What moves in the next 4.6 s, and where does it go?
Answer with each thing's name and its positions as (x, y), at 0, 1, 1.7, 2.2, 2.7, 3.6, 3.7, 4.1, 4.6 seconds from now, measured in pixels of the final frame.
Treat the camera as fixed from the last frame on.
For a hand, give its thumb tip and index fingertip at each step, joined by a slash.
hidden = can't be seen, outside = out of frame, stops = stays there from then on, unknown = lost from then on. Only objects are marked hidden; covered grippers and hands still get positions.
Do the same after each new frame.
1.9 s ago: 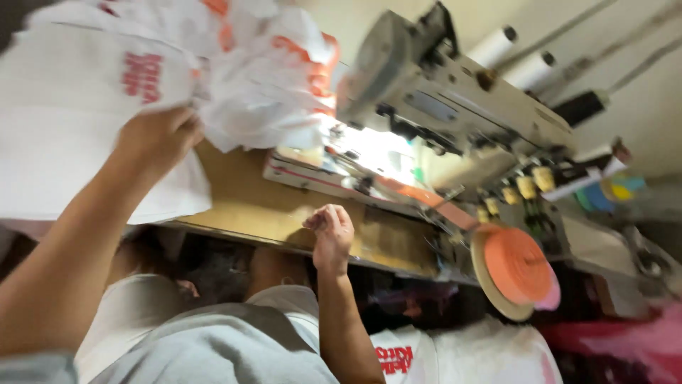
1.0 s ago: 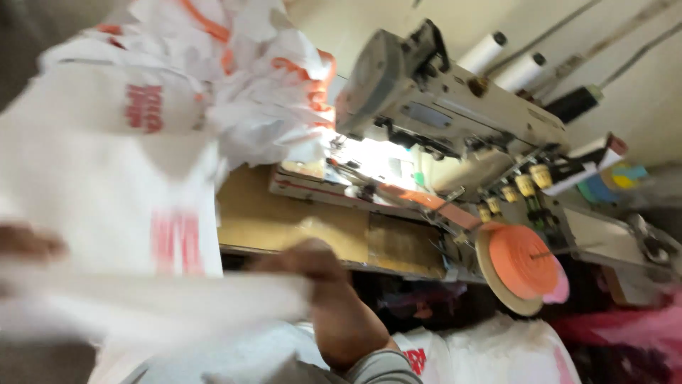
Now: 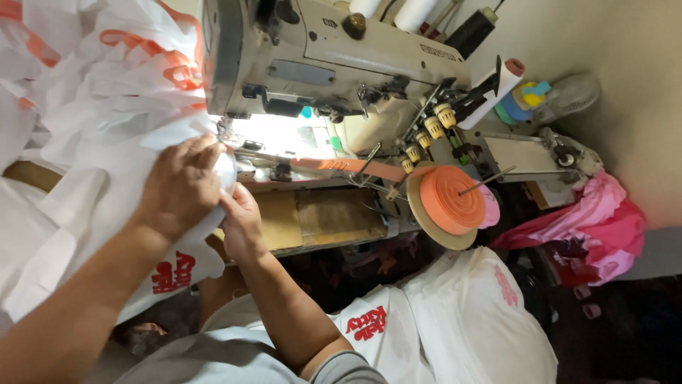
white Hello Kitty fabric panel: (133, 229) (155, 218) (122, 177) (146, 174) (177, 222) (129, 194) (113, 197) (125, 198) (184, 184)
left hand: (216, 170)/(222, 148) (117, 178)/(136, 175) (213, 160)/(205, 125) (164, 195)/(149, 153) (142, 217)/(135, 175) (195, 191)/(206, 168) (215, 188)/(225, 163) (209, 164)/(199, 148) (176, 160)/(161, 138)
right hand: (216, 189)/(214, 188) (237, 189)/(230, 186) (217, 174)/(210, 175) (204, 189)/(202, 188) (245, 215)/(210, 219) (214, 193)/(207, 190) (206, 206)/(204, 204) (209, 210)/(209, 211) (231, 185)/(243, 199)

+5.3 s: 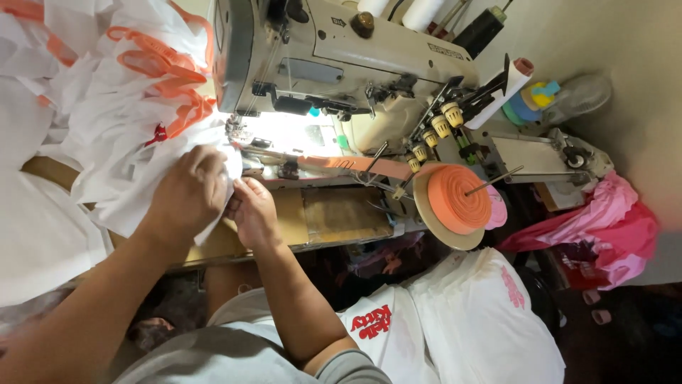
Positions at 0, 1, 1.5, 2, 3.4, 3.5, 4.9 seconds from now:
white Hello Kitty fabric panel: (155, 160) (144, 147) (143, 137) (163, 140) (102, 85) (97, 80) (108, 87)
white Hello Kitty fabric panel: (43, 229) (43, 229) (43, 229) (43, 229) (43, 229) (43, 229) (99, 334)
bunch of white fabric with orange trim: (107, 59) (107, 59) (107, 59) (107, 59) outside outside outside
left hand: (215, 166)/(219, 166) (224, 176)/(239, 170) (223, 163)/(239, 163) (219, 181)/(229, 162) unknown
right hand: (233, 182)/(232, 184) (252, 176)/(221, 183) (237, 173)/(210, 180) (215, 198)/(213, 191) (231, 201)/(232, 210) (229, 205)/(229, 212) (255, 236)/(258, 224)

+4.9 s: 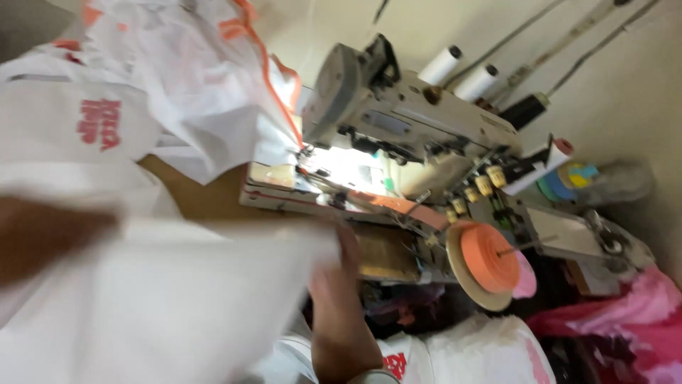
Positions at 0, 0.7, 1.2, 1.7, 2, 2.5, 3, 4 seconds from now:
white Hello Kitty fabric panel: (170, 304) (213, 227) (235, 245) (232, 234) (247, 238) (246, 229) (234, 189) (252, 182)
left hand: (105, 234)/(101, 241) (293, 195)/(301, 171) (290, 197)/(297, 188) (282, 196)/(297, 187) (284, 203)/(300, 192) (217, 222)/(237, 224) (286, 196)/(294, 175) (220, 214)/(231, 208)
right hand: (318, 246)/(321, 236) (287, 201)/(285, 201) (296, 198)/(291, 210) (279, 231)/(281, 243) (296, 199)/(294, 215) (307, 227)/(299, 225) (277, 214)/(274, 207) (293, 203)/(288, 197)

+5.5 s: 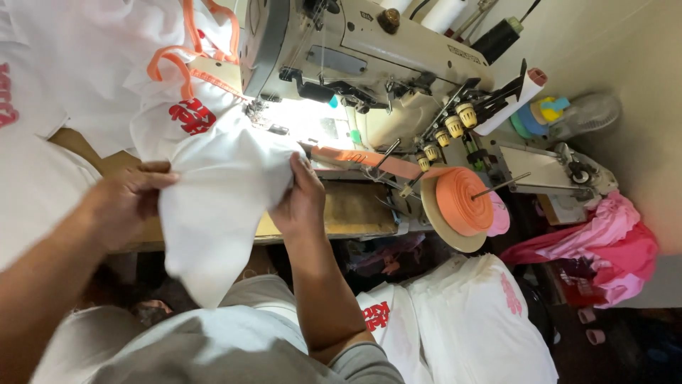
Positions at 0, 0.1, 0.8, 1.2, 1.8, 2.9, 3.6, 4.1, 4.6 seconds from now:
white Hello Kitty fabric panel: (213, 187) (212, 179) (160, 164) (178, 161) (195, 119) (140, 74) stops
white Hello Kitty fabric panel: (32, 181) (32, 181) (32, 181) (32, 181) (32, 181) outside outside (126, 234) (159, 192)
left hand: (172, 179)/(175, 164) (157, 173)/(157, 157) (240, 170)/(245, 144) (224, 128)/(219, 103) (161, 109)/(185, 85) (67, 170)/(75, 176) outside (208, 162)/(226, 148) (243, 150)/(253, 125)
right hand: (292, 157)/(286, 156) (287, 164)/(278, 152) (224, 186)/(223, 187) (237, 185)/(234, 190) (240, 167)/(241, 166) (246, 183)/(242, 186) (70, 188)/(27, 169) (253, 157)/(247, 158) (242, 169)/(239, 166)

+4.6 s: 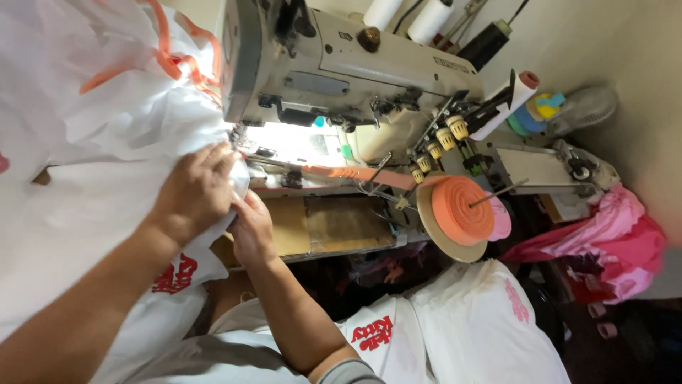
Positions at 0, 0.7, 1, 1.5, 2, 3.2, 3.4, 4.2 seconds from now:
white Hello Kitty fabric panel: (139, 235) (156, 238) (187, 233) (145, 213) (154, 199) (147, 186) (138, 186) (175, 177)
left hand: (228, 180)/(237, 153) (203, 229)/(206, 221) (162, 229)/(175, 236) (221, 196)/(228, 172) (218, 147)/(190, 119) (231, 197)/(232, 175) (235, 204)/(235, 173) (186, 247)/(203, 229)
right hand: (230, 196)/(227, 193) (239, 198)/(242, 208) (252, 199)/(250, 202) (227, 202)/(223, 198) (226, 210)/(223, 217) (212, 232)/(211, 233) (211, 238)/(209, 236) (232, 201)/(229, 201)

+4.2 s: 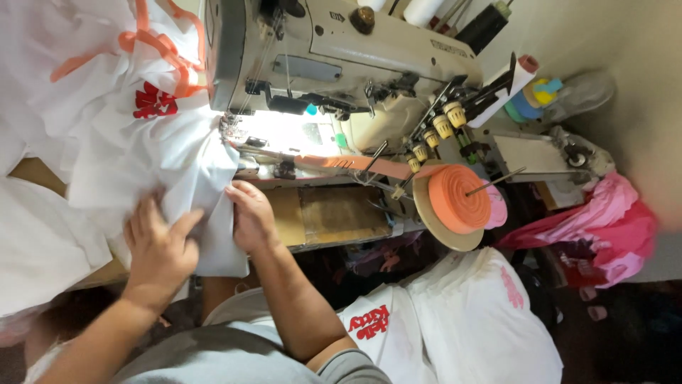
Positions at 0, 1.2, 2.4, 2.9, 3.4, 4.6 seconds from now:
white Hello Kitty fabric panel: (165, 160) (159, 119) (98, 102) stops
white Hello Kitty fabric panel: (43, 235) (43, 235) outside outside (60, 318) (150, 225)
left hand: (179, 233)/(196, 215) (208, 153)/(211, 135) (55, 263)/(56, 257) outside (15, 163)/(20, 134) (204, 198)/(213, 187)
right hand: (226, 186)/(222, 187) (219, 183)/(213, 181) (172, 209)/(169, 208) outside (215, 163)/(220, 176) (229, 193)/(231, 202)

